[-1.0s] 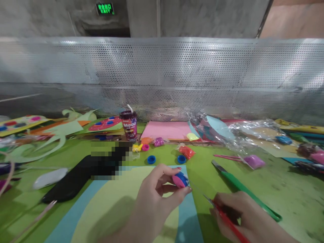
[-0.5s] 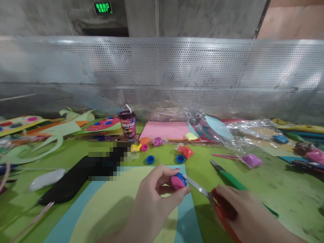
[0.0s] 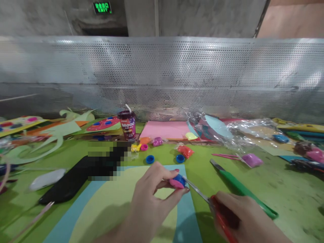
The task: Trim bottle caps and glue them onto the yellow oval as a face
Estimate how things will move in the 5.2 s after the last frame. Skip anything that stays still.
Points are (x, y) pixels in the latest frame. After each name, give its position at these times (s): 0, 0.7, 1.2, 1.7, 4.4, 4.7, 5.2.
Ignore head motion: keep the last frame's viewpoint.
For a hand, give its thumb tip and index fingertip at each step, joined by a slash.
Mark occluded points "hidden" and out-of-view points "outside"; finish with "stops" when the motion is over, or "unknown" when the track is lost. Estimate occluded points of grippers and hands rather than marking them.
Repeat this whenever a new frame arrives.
red-handled scissors: (215, 205) (213, 198) (214, 205) (215, 207) (225, 182) (217, 195) (217, 193)
left hand: (183, 188)/(180, 178) (185, 184)/(178, 173) (185, 185)/(180, 174) (185, 183)/(179, 174) (189, 185)/(184, 173) (188, 184)/(185, 169) (188, 185)/(186, 166)
right hand: (219, 214)/(222, 223) (215, 207)/(220, 212) (218, 217)/(223, 223) (216, 212)/(223, 221) (221, 185)/(224, 190) (224, 197)/(223, 202) (222, 194)/(219, 193)

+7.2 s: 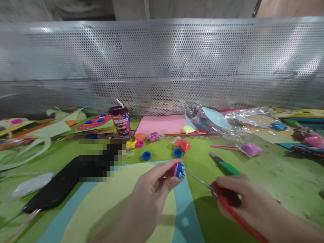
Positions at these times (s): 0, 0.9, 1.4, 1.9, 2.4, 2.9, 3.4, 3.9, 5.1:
red-handled scissors: (217, 192) (229, 174) (227, 185) (245, 187) (284, 173) (190, 150) (193, 159) (189, 162) (188, 175)
blue bottle cap with pink clay: (179, 171) (175, 165) (170, 163) (193, 202) (164, 160) (149, 139) (159, 160) (160, 156) (156, 152)
left hand: (178, 174)/(181, 162) (177, 168)/(176, 158) (170, 163)/(173, 159) (202, 198)/(186, 182) unknown
right hand: (223, 201)/(226, 208) (224, 179)/(226, 180) (232, 182)/(229, 185) (267, 186)/(251, 180) (267, 163)/(269, 159) (194, 149)/(192, 147) (199, 163)/(196, 161) (193, 165)/(192, 164) (179, 175)/(190, 183)

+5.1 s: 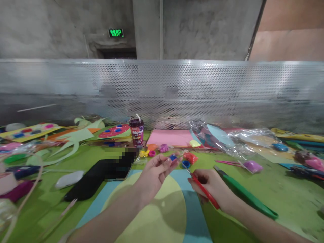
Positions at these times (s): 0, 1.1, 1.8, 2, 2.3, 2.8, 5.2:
red-handled scissors: (196, 181) (196, 175) (196, 176) (200, 176) (207, 163) (206, 178) (206, 178)
blue bottle cap with pink clay: (173, 158) (173, 160) (172, 160) (170, 159) (156, 149) (156, 174) (184, 188)
left hand: (172, 160)/(166, 161) (173, 161)/(167, 162) (172, 161)/(166, 162) (170, 159)/(163, 160) (157, 148)/(153, 151) (153, 179)/(156, 180) (183, 195)/(184, 198)
right hand: (189, 181)/(198, 187) (196, 177)/(203, 181) (197, 179)/(205, 186) (194, 176)/(204, 181) (211, 171)/(209, 164) (207, 167)/(209, 175) unknown

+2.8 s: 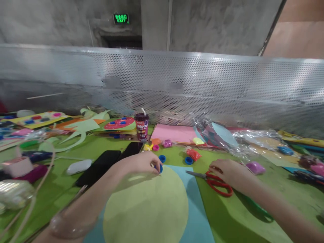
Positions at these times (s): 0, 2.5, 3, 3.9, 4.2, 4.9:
red-handled scissors: (209, 178) (209, 178) (208, 175) (207, 170) (206, 175) (205, 175)
blue bottle cap with pink clay: (160, 169) (187, 184) (184, 181) (181, 161) (183, 165) (180, 163)
left hand: (158, 173)/(160, 174) (186, 190)/(186, 193) (186, 185)/(187, 182) (182, 163)/(183, 157) (181, 164)/(185, 159) (182, 162)/(184, 165)

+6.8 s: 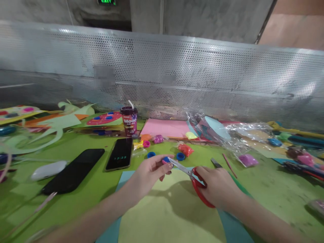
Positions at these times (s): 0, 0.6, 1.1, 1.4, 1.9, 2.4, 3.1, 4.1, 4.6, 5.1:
red-handled scissors: (193, 175) (194, 184) (195, 179) (195, 181) (196, 185) (194, 181) (193, 183) (221, 165) (199, 168) (196, 174)
blue bottle cap with pink clay: (167, 161) (167, 160) (166, 161) (166, 160) (167, 160) (165, 162) (166, 160) (169, 178) (161, 157) (157, 166)
left hand: (174, 163)/(175, 158) (173, 162)/(175, 155) (171, 163)/(172, 155) (171, 162)/(171, 155) (171, 162)/(173, 155) (172, 166)/(172, 156) (173, 163)/(174, 162) (176, 173)/(177, 179) (166, 158)/(169, 156) (172, 165)/(170, 172)
right hand: (198, 178)/(198, 180) (193, 187)/(205, 197) (198, 179)/(200, 183) (199, 183)/(201, 188) (192, 190)/(204, 199) (198, 183)/(202, 188) (195, 190)/(199, 196) (212, 157)/(218, 175) (201, 170)/(202, 172) (200, 175)/(199, 172)

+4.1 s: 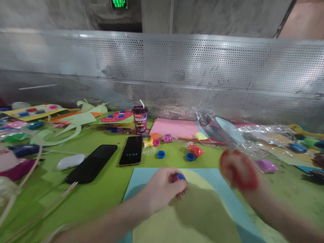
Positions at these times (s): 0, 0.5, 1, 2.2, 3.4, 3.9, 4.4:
red-handled scissors: (237, 169) (210, 170) (207, 176) (205, 168) hidden (206, 168) (206, 168)
blue bottle cap with pink clay: (180, 178) (172, 157) (167, 165) (163, 155) stops
left hand: (189, 174)/(190, 180) (178, 158)/(181, 156) (184, 165)/(182, 172) (168, 158)/(165, 140) unknown
right hand: (226, 160)/(234, 179) (213, 173)/(214, 175) (212, 178)/(211, 175) (212, 173)/(209, 167) unknown

